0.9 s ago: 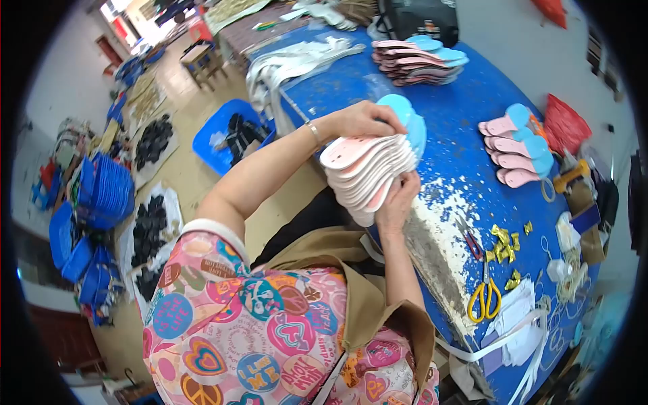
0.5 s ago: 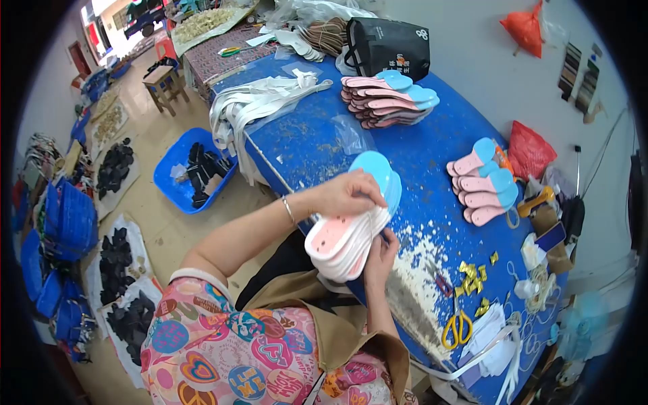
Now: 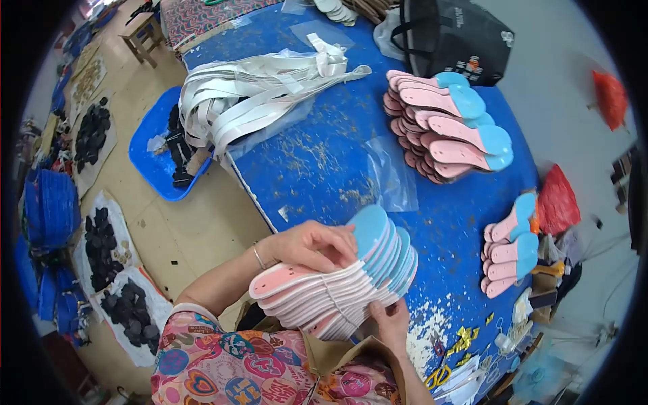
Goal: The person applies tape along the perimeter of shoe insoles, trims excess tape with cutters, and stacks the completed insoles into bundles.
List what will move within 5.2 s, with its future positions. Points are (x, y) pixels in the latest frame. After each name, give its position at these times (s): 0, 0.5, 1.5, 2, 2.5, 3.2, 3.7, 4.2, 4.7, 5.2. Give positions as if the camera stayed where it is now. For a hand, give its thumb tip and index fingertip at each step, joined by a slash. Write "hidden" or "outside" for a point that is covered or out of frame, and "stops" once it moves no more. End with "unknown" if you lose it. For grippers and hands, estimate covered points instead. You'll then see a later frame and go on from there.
banded bundle of pink and blue insoles: (339, 278) (332, 182) (349, 184) (315, 76) (275, 19) stops
left hand: (337, 271)/(348, 265) (307, 171)/(301, 144) (309, 164)/(296, 137) (243, 53)/(228, 48) (214, 88)/(219, 58) (213, 283)/(215, 279) (220, 279)/(223, 276) (225, 290)/(225, 289) (222, 244)/(226, 237) (392, 35)/(389, 16)
right hand: (371, 302)/(384, 287) (349, 238)/(367, 214) (351, 219)/(368, 203) (317, 64)/(337, 41) (333, 171)/(337, 155) (375, 268)/(372, 251) (373, 267)/(373, 252) (371, 271)/(373, 253) (372, 273)/(373, 255) (372, 265)/(372, 256)

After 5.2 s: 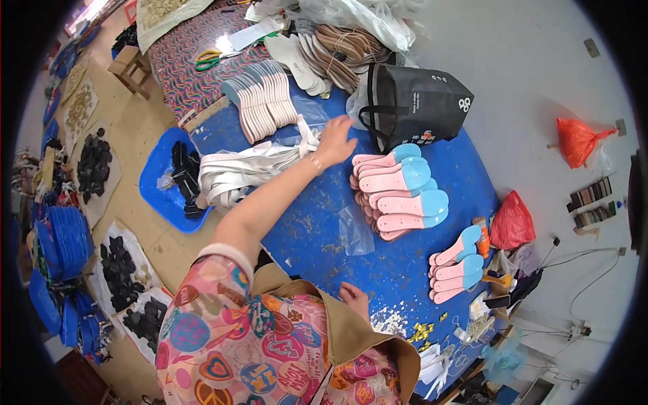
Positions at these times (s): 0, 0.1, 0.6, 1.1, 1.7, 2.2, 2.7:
black tote bag: (415, 105) (415, 105) (433, 105) (435, 117) (427, 104) (427, 114) (427, 114)
small black case: hidden hidden hidden hidden hidden (346, 247) outside
left hand: (354, 141)/(353, 121) (374, 124)/(368, 102) (443, 143)/(438, 136) (420, 138)/(423, 136) (410, 134)/(419, 131) (334, 243)/(352, 241) outside
right hand: (341, 290)/(342, 284) (344, 283)/(344, 277) (345, 266)/(346, 262) (336, 276)/(337, 275) (321, 294)/(323, 290) (352, 282)/(386, 277) outside

